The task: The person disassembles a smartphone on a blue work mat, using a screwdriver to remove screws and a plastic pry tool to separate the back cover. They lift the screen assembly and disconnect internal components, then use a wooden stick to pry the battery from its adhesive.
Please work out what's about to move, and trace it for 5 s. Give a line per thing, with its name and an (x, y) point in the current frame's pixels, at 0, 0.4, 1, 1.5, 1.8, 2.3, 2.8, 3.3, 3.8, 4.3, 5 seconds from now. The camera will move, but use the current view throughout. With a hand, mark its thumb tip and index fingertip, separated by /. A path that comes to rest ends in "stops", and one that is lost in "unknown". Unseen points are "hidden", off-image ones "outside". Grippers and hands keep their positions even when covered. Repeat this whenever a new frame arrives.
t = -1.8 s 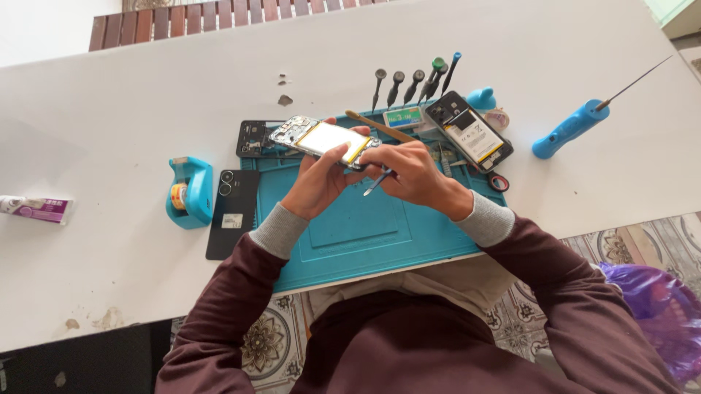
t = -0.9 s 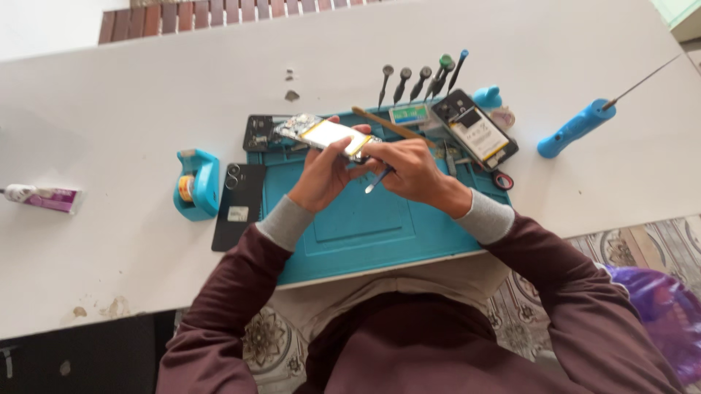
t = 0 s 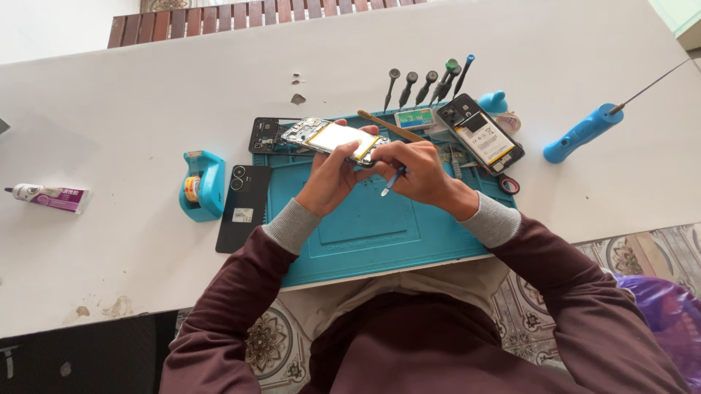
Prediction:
opened smartphone with yellow-edged battery: (335, 140) (335, 140) (290, 128) (270, 125) stops
wooden-handled brush: (392, 127) (392, 127) (392, 127) (389, 129) (370, 126) (347, 165) (356, 148) (351, 151) (346, 161) (347, 154) (348, 153)
small blue pry tool: (393, 181) (393, 177) (412, 137) (415, 133) (403, 138) (386, 171) (393, 157) (390, 162) (381, 169) (381, 164) (383, 161)
left hand: (351, 142)/(347, 119) (351, 142)/(350, 121) (283, 121)/(303, 102) (226, 120)/(281, 95) (227, 120)/(281, 94) (228, 122)/(281, 88) (229, 122)/(282, 88) (230, 119)/(286, 90) (230, 115)/(286, 96) stops
right hand: (375, 163)/(377, 155) (375, 162)/(375, 153) (392, 138)/(401, 129) (408, 142)/(414, 129) (395, 142)/(400, 153) (367, 176)/(380, 182) (373, 161)/(390, 171) (370, 168)/(383, 175) (363, 174)/(378, 178) (362, 172)/(375, 177) (363, 168)/(377, 173)

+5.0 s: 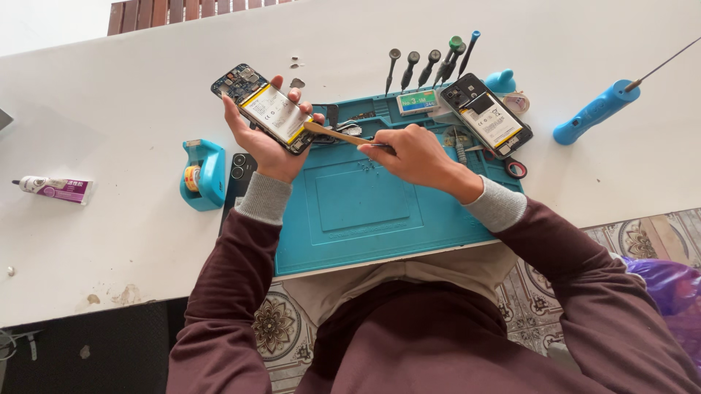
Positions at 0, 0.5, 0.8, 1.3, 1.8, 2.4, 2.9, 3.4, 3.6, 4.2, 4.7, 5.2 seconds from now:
wooden-handled brush: (346, 138) (347, 143) (347, 140) (353, 132) (349, 136) (341, 154) (342, 159) (352, 133) (342, 146) (352, 128) (343, 138) (341, 145)
small blue pry tool: (383, 146) (385, 152) (385, 149) (390, 138) (386, 143) (380, 157) (382, 150) (388, 132) (382, 147) (390, 132) (384, 143) (383, 146)
left hand: (223, 101)/(279, 81) (226, 103)/(282, 82) (225, 102)/(283, 82) (226, 102)/(283, 82) (224, 104)/(280, 84) (226, 104)/(284, 85) (229, 104)/(286, 87) (229, 104)/(284, 87) (230, 104)/(287, 87) (228, 101)/(284, 84) (248, 93)/(289, 79) (243, 95)/(282, 72)
right hand: (363, 153)/(378, 158) (363, 157)/(380, 164) (363, 153)/(383, 161) (368, 142)/(390, 155) (364, 147)/(380, 158) (361, 160)/(388, 176) (362, 153)/(394, 169) (369, 135)/(394, 153) (362, 146)/(385, 161) (370, 134)/(390, 154) (363, 142)/(385, 161) (363, 148)/(384, 167)

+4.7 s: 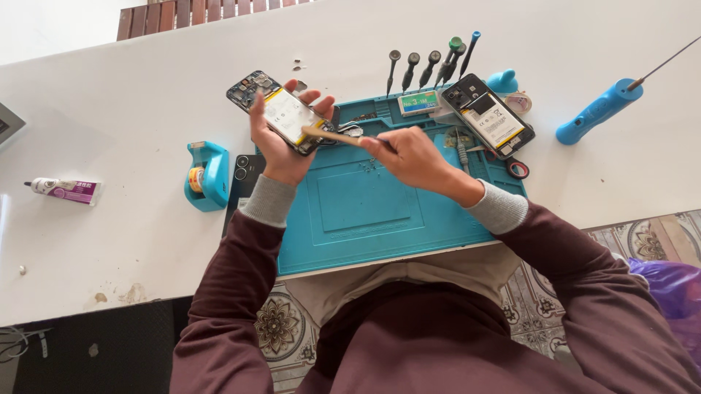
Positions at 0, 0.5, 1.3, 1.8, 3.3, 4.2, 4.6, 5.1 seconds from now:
wooden-handled brush: (344, 139) (342, 146) (346, 141) (341, 155) (342, 151) (341, 157) (350, 138) (345, 150)
left hand: (250, 96)/(291, 82) (245, 97)/(283, 74) (240, 100)/(293, 85) (243, 99)/(296, 85) (246, 100)/(296, 88) (249, 98)/(295, 95) stops

